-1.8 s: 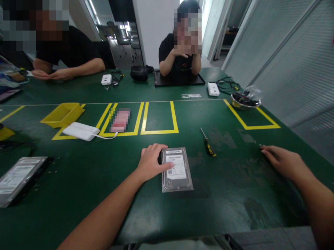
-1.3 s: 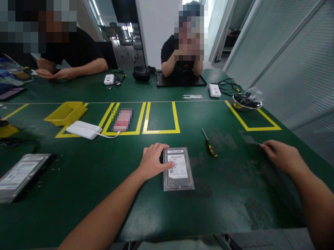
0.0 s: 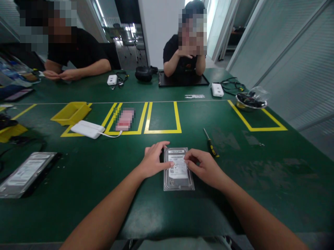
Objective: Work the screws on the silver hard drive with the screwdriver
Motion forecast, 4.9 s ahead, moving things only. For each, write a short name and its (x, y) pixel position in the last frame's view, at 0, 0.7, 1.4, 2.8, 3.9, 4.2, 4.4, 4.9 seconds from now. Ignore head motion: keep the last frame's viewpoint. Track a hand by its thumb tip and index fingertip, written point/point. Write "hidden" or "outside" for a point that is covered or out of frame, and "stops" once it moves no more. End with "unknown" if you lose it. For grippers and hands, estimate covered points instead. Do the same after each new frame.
small screw: (184, 160) (187, 155) (194, 155) hidden hidden hidden hidden hidden
left hand: (173, 164)/(169, 144) (172, 164)/(168, 143) (195, 157)/(197, 155) (183, 149)/(183, 151) (181, 145)/(183, 145) stops
right hand: (187, 161)/(186, 163) (188, 156)/(187, 157) (195, 155)/(195, 157) (190, 157)/(187, 156) (188, 160)/(187, 161) (187, 165)/(186, 156) (185, 169)/(183, 157) (185, 168)/(182, 158)

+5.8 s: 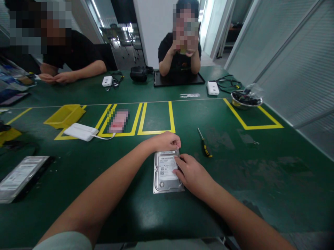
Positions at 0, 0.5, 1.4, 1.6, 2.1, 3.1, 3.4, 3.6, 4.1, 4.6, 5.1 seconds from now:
left hand: (176, 148)/(179, 149) (176, 149)/(178, 148) (176, 157)/(174, 149) (180, 162)/(176, 150) (184, 166)/(176, 149) stops
right hand: (176, 170)/(174, 158) (175, 170)/(174, 158) (183, 161)/(183, 161) (195, 150)/(196, 150) (180, 147)/(178, 146) (178, 148)/(177, 150) (178, 148)/(177, 150) (178, 148)/(177, 150) (177, 148)/(177, 149) (194, 144)/(196, 146) (203, 148)/(208, 144)

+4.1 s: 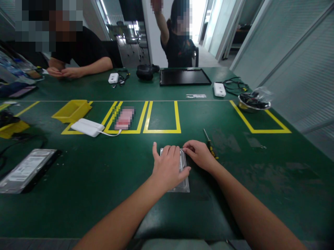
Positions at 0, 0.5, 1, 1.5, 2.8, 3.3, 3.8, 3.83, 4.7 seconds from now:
black and yellow screwdriver: (210, 146) (210, 146) (209, 144) (222, 135) (201, 139) (200, 141) (194, 140) stops
right hand: (184, 148)/(183, 149) (201, 145)/(203, 147) (210, 149)/(215, 145) (221, 135)/(225, 131) (203, 126)/(199, 122) (202, 128)/(199, 124) (193, 130)/(191, 127) stops

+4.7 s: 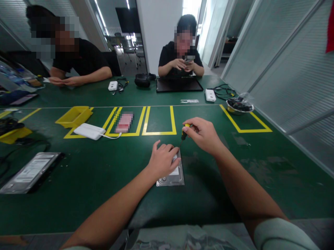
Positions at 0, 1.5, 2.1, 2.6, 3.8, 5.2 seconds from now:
right hand: (184, 128)/(183, 126) (182, 130)/(181, 128) (180, 134)/(179, 131) (186, 128)/(184, 125) stops

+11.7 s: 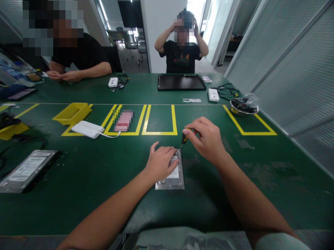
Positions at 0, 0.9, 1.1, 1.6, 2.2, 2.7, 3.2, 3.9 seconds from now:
right hand: (185, 130)/(185, 130) (187, 131)/(189, 133) (187, 130)/(189, 133) (188, 131)/(190, 134) (191, 131)/(186, 130) (189, 133)/(184, 133) stops

